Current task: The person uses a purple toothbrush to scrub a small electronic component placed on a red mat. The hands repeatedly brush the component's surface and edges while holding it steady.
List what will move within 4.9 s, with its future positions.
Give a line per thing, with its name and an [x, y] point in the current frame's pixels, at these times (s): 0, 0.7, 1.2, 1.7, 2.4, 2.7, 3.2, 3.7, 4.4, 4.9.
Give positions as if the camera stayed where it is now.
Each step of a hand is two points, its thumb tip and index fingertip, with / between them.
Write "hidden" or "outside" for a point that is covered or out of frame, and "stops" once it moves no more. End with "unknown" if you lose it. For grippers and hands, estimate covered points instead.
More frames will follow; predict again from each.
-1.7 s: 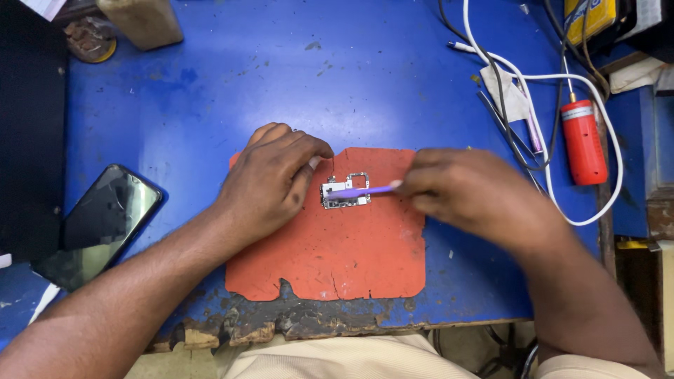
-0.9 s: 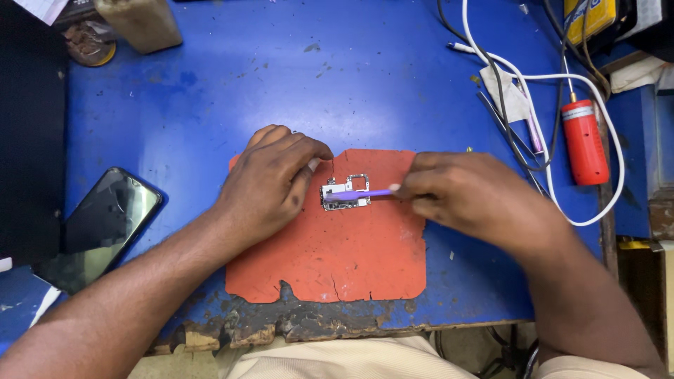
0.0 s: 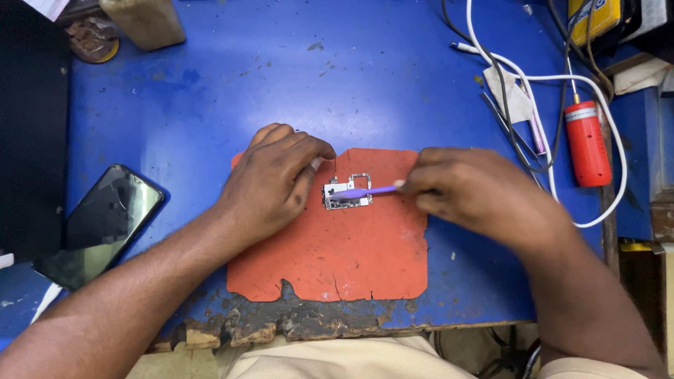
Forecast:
purple toothbrush: [389, 189] [378, 192] [402, 188] [375, 195] [378, 196] [373, 193] [399, 186] [375, 195] [386, 190] [391, 189]
right hand: [421, 207]/[412, 195] [416, 206]/[404, 193] [426, 204]/[413, 193] [412, 211]/[404, 199] [421, 210]/[413, 198] [410, 207]/[399, 193] [422, 199]/[408, 186] [416, 211]/[407, 199] stops

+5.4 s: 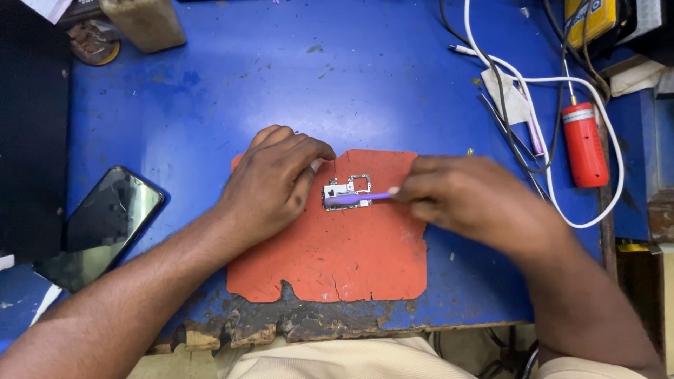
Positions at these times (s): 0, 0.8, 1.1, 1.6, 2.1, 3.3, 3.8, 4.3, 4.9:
purple toothbrush: [382, 196] [394, 189] [396, 187] [372, 194] [396, 184] [390, 187] [375, 193] [402, 184] [384, 191]
right hand: [417, 211]/[403, 198] [415, 207]/[401, 190] [418, 206]/[404, 191] [412, 207]/[401, 194] [417, 201]/[404, 188] [416, 203]/[403, 190] [420, 206]/[415, 201] [423, 199]/[410, 186] [412, 207]/[402, 195]

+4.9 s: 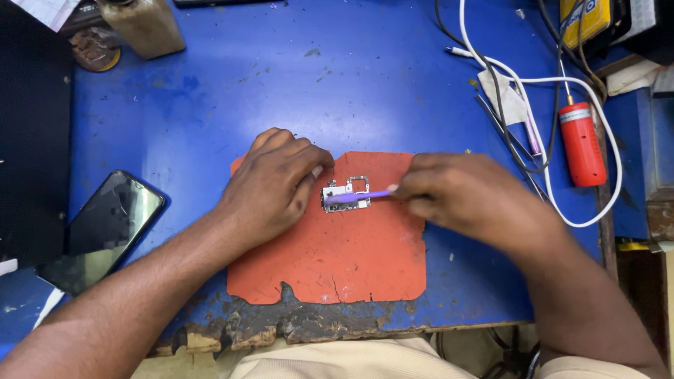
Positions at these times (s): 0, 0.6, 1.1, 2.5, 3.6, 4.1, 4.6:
purple toothbrush: [382, 194] [378, 196] [399, 187] [377, 196] [382, 193] [367, 197] [395, 189]

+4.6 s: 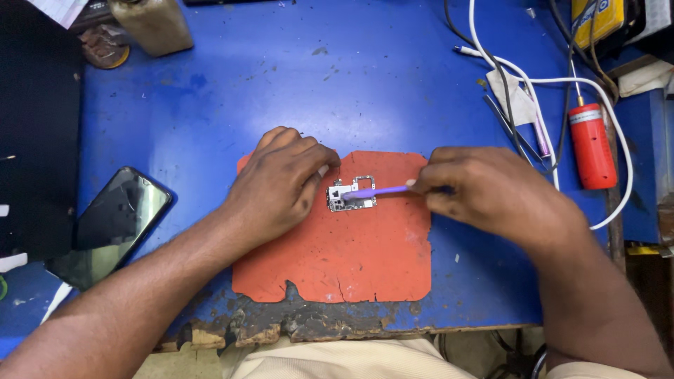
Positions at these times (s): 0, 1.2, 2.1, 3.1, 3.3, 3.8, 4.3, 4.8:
purple toothbrush: [400, 188] [380, 196] [380, 196] [421, 139] [419, 139] [406, 170] [414, 162] [419, 168]
small phone circuit board: [352, 195] [352, 195] [352, 195] [351, 194] [350, 195] [358, 224] stops
left hand: [316, 171]/[330, 165] [315, 170]/[329, 164] [319, 170]/[331, 164] [339, 212]/[335, 170] [340, 219]/[336, 177] [337, 234]/[348, 203] [370, 254]/[347, 191] [322, 236]/[367, 198]
right hand: [419, 209]/[404, 193] [415, 211]/[404, 199] [418, 209]/[408, 197] [446, 138]/[435, 126] [443, 139]/[440, 123] [424, 167]/[429, 151] [431, 158]/[436, 142] [441, 162]/[446, 145]

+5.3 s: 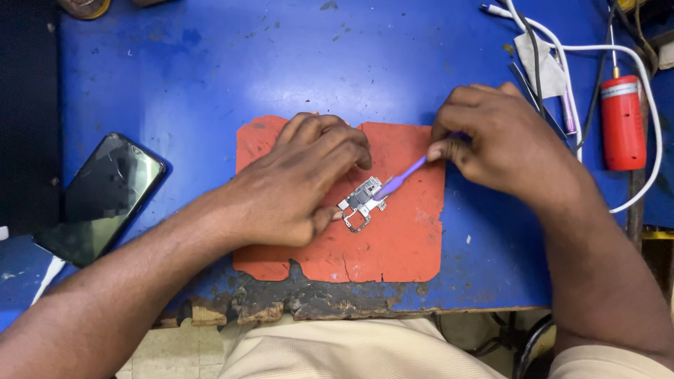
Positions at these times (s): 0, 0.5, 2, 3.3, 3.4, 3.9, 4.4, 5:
purple toothbrush: [415, 167] [397, 171] [376, 188] [397, 175] [405, 161] [384, 179] [389, 172] [399, 163]
left hand: [324, 210]/[358, 167] [313, 199]/[358, 163] [350, 237]/[364, 159] stops
right hand: [419, 160]/[431, 150] [422, 152]/[428, 149] [412, 167]/[412, 163] [417, 165]/[423, 163] [414, 157]/[426, 152] [405, 167]/[413, 161] [411, 166]/[415, 158] [408, 159]/[412, 153]

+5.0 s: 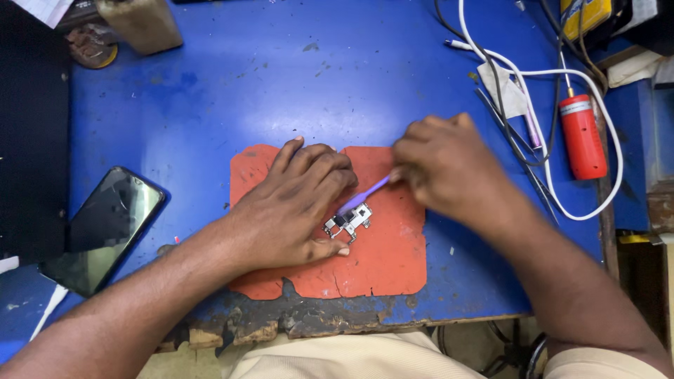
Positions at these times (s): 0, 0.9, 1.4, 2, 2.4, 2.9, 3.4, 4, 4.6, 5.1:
purple toothbrush: [381, 183] [386, 179] [376, 188] [370, 201] [387, 183] [369, 202] [387, 183] [384, 184] [384, 186] [391, 187]
right hand: [389, 179]/[392, 173] [394, 178]/[403, 173] [400, 176]/[401, 175] [392, 186]/[400, 183] [401, 182]/[397, 179] [399, 184]/[396, 182] [407, 171]/[408, 171] [402, 181]/[399, 177] stops

